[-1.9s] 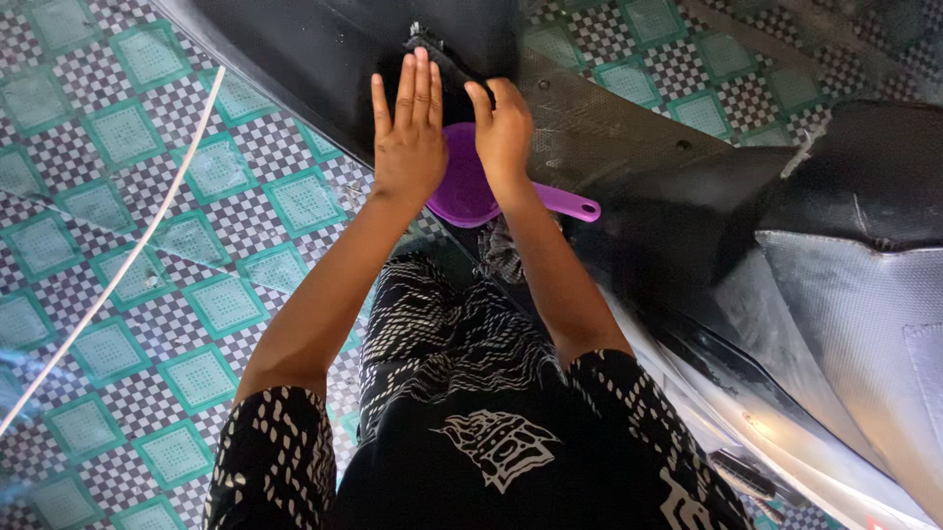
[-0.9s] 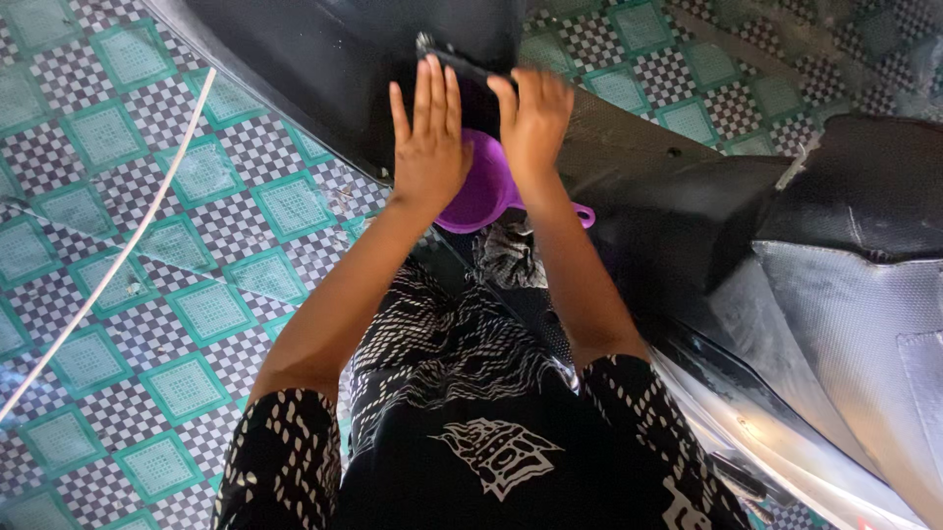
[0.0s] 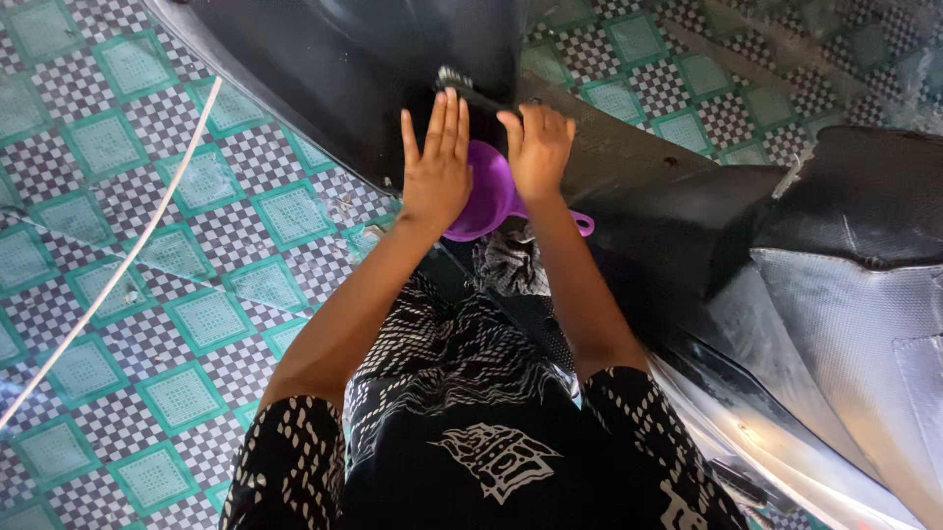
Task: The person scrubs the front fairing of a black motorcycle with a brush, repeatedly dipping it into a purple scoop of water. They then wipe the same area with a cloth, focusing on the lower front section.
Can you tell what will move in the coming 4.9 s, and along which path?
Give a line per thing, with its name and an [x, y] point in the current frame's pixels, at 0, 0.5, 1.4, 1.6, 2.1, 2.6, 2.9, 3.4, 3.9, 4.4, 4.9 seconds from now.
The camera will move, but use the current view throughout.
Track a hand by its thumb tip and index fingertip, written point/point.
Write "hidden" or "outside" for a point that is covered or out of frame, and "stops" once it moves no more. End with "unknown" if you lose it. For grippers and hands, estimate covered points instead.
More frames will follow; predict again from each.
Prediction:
black scrub brush with white bristles: [480, 99] [477, 81] [474, 107] [457, 68] [436, 98] [420, 109] [376, 70] [381, 97] [395, 138] [393, 143] [375, 134]
left hand: [470, 160]/[459, 96] [464, 148]/[452, 83] [458, 165]/[451, 104] [445, 135]/[430, 67] [423, 139]/[418, 83] [412, 152]/[401, 103] [373, 130]/[347, 75] [362, 125]/[345, 67] [376, 173]/[374, 117] [383, 179]/[369, 126] [352, 183]/[346, 128]
right hand: [499, 108]/[519, 106] [498, 93]/[520, 92] [490, 113]/[509, 113] [477, 92]/[497, 98] [446, 123]/[458, 138] [435, 134]/[441, 152] [398, 101]/[411, 123] [394, 120]/[410, 145] [408, 155]/[421, 176] [403, 164]/[415, 185] [393, 155]/[411, 173]

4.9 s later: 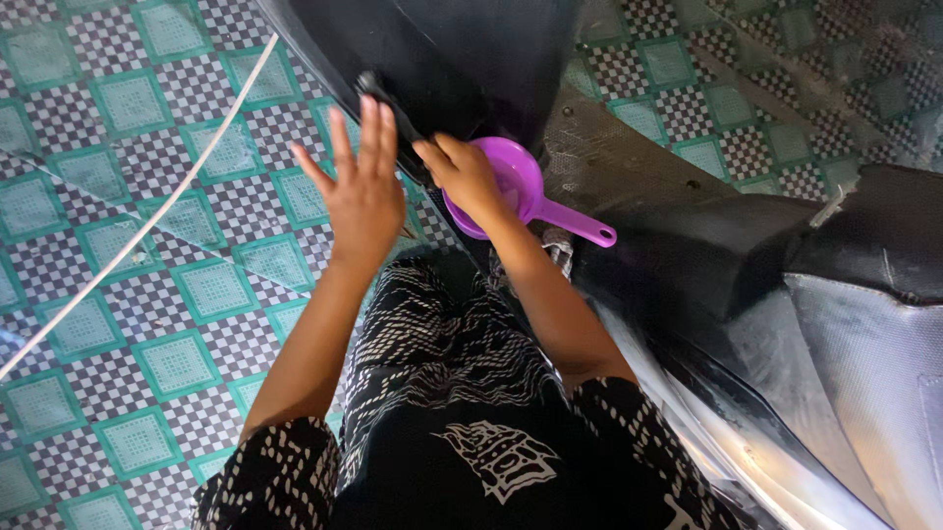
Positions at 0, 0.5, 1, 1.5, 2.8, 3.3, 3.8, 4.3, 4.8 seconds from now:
black scrub brush with white bristles: [404, 122] [398, 109] [406, 131] [434, 156] [401, 123] [407, 135] [428, 159] [418, 142] [406, 119]
left hand: [377, 169]/[380, 113] [369, 159]/[371, 110] [390, 188]/[378, 135] [410, 211]/[409, 164] [426, 174]/[379, 130] [428, 184]/[380, 140] [453, 204]/[399, 158] [421, 192]/[391, 148] [402, 171]/[374, 122]
right hand: [419, 146]/[434, 166] [418, 135]/[435, 135] [424, 148]/[453, 152] [447, 167]/[475, 168] [423, 136]/[455, 139] [426, 147]/[456, 148] [445, 163]/[475, 161] [437, 151]/[465, 146] [426, 126]/[465, 127]

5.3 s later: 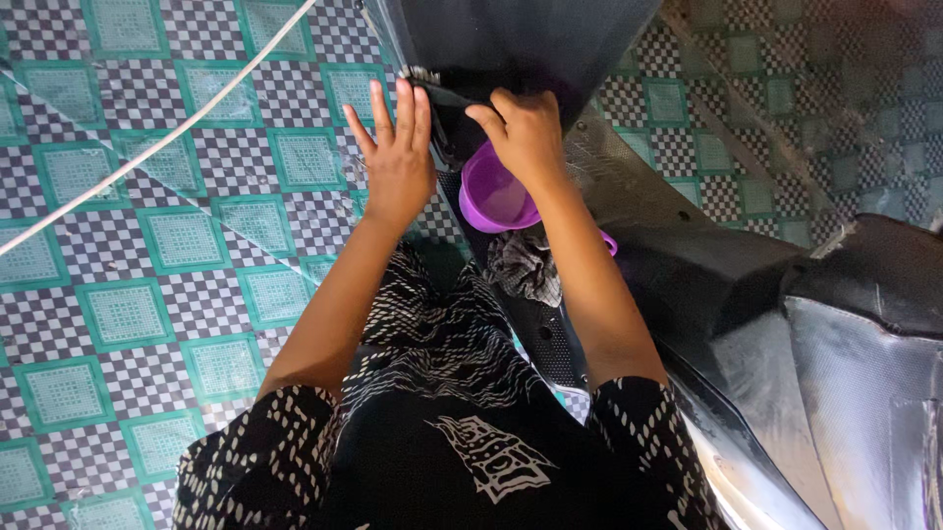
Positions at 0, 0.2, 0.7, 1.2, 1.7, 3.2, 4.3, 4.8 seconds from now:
black scrub brush with white bristles: [449, 96] [450, 110] [439, 75] [436, 58] [459, 126] [468, 131] [469, 147] [471, 161]
left hand: [414, 145]/[416, 90] [420, 155]/[420, 101] [400, 123]/[406, 62] [387, 110]/[398, 46] [419, 154]/[439, 103] [466, 122]/[471, 65] [463, 157]/[485, 95] [465, 167]/[489, 113]
right hand: [465, 109]/[498, 120] [461, 121]/[494, 135] [458, 96]/[491, 114] [454, 81]/[485, 99] [470, 142]/[490, 152] [473, 129]/[456, 166] [469, 155]/[456, 200] [470, 164]/[455, 199]

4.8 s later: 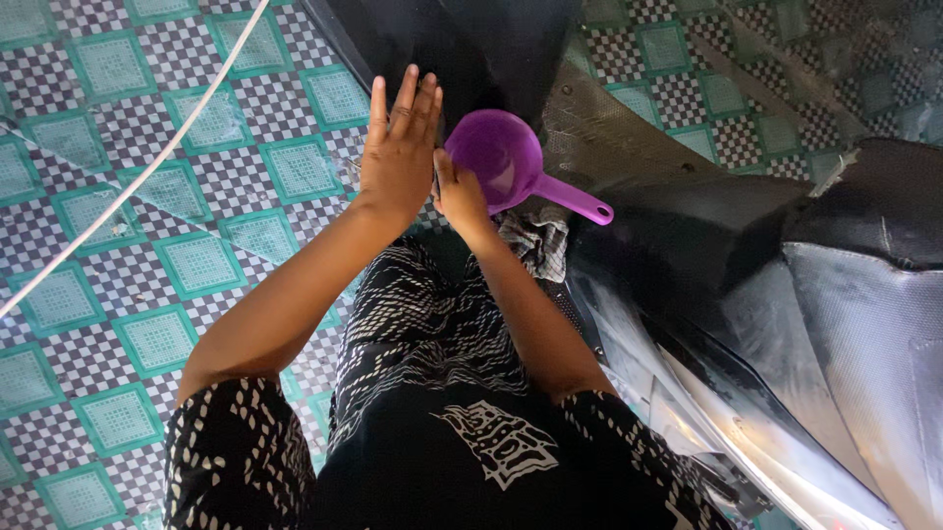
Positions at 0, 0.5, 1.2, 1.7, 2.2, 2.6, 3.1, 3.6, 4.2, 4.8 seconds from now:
black scrub brush with white bristles: [439, 140] [451, 104] [482, 94] [463, 75] [471, 58] [476, 60] [487, 68] [491, 49] [506, 68] [503, 74]
left hand: [429, 146]/[439, 85] [430, 123]/[443, 57] [427, 122]/[446, 68] [425, 107]/[448, 41] [442, 100]/[446, 31] [449, 103]/[446, 36] [453, 110]/[460, 46] [455, 90]/[455, 27] [459, 109]/[475, 48] [453, 115]/[469, 58]
right hand: [438, 143]/[431, 182] [452, 125]/[447, 147] [488, 115]/[498, 134] [465, 92]/[487, 114] [474, 80]/[499, 104] [480, 79]/[505, 100] [493, 83]/[524, 104] [499, 67]/[530, 85] [514, 84]/[543, 106] [512, 85]/[543, 106]

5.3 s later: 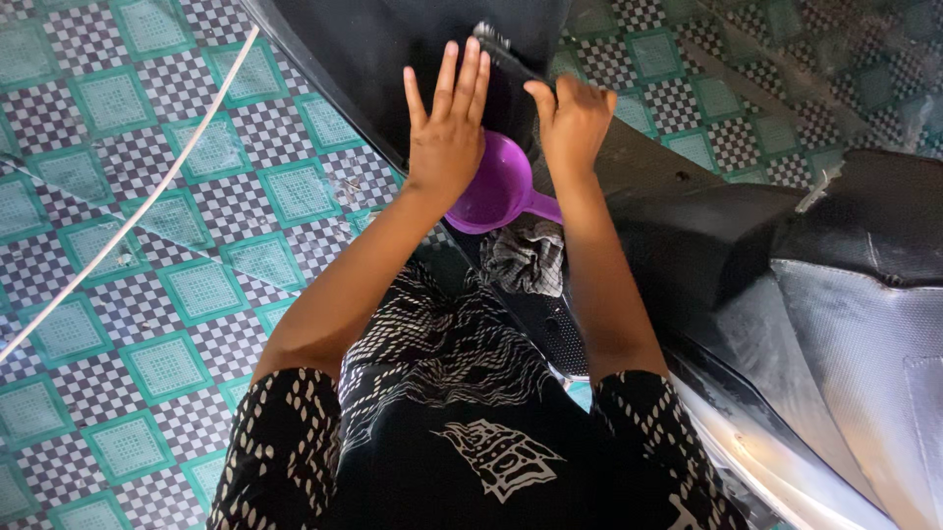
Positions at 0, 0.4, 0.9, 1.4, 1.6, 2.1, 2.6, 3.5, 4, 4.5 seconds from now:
black scrub brush with white bristles: [514, 65] [515, 110] [522, 102] [533, 81] [539, 95] [537, 72] [535, 72] [514, 79] stops
left hand: [466, 115]/[474, 58] [471, 145]/[488, 93] [466, 147]/[495, 94] [488, 113]/[528, 58] [495, 116]/[542, 74] [518, 92]/[550, 37] [523, 95]/[555, 43] [521, 111]/[544, 49] [524, 109]/[549, 52] [522, 118]/[544, 56]
right hand: [524, 81]/[556, 101] [522, 114]/[550, 130] [527, 107]/[555, 126] [537, 81]/[528, 100] [536, 93]/[523, 118] [539, 77]/[520, 115] [538, 82]/[519, 121] [521, 99]/[500, 121] [519, 98]/[494, 127] [506, 100]/[484, 117]

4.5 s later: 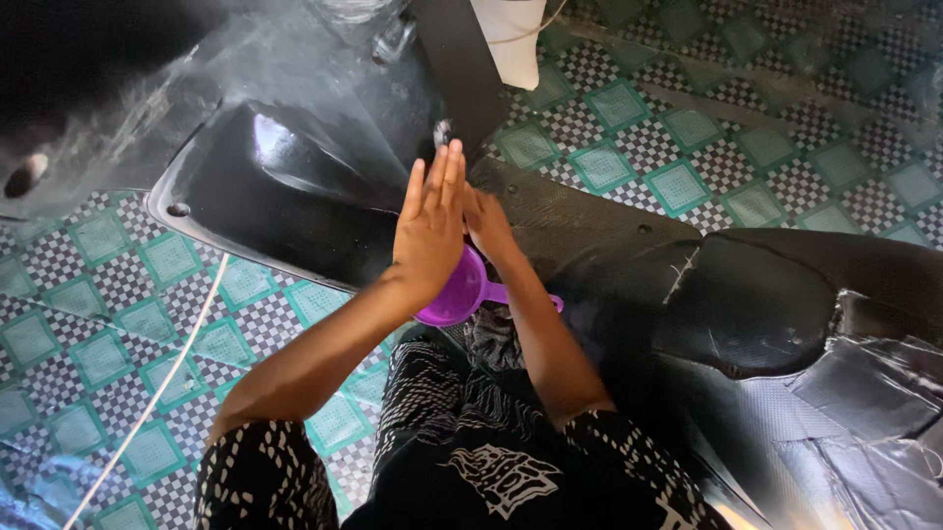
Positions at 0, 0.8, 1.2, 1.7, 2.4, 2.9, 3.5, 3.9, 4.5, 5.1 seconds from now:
black scrub brush with white bristles: [458, 165] [452, 118] [444, 116] [445, 109] [451, 107] [447, 118] [446, 107] [448, 124] [436, 129] [434, 129]
left hand: [457, 206]/[457, 151] [448, 164]/[445, 104] [437, 167]/[436, 105] [438, 156]/[437, 93] [440, 161]/[438, 100] [432, 177]/[433, 115] [431, 166]/[425, 104] [437, 177]/[429, 118] [436, 194]/[410, 128] [446, 196]/[408, 130]
right hand: [454, 184]/[447, 199] [461, 143]/[453, 169] [453, 146]/[447, 153] [453, 132]/[452, 156] [460, 137]/[461, 157] [454, 146]/[470, 159] [454, 134]/[474, 151] [455, 145]/[477, 161] [440, 145]/[477, 154] [441, 147]/[477, 158]

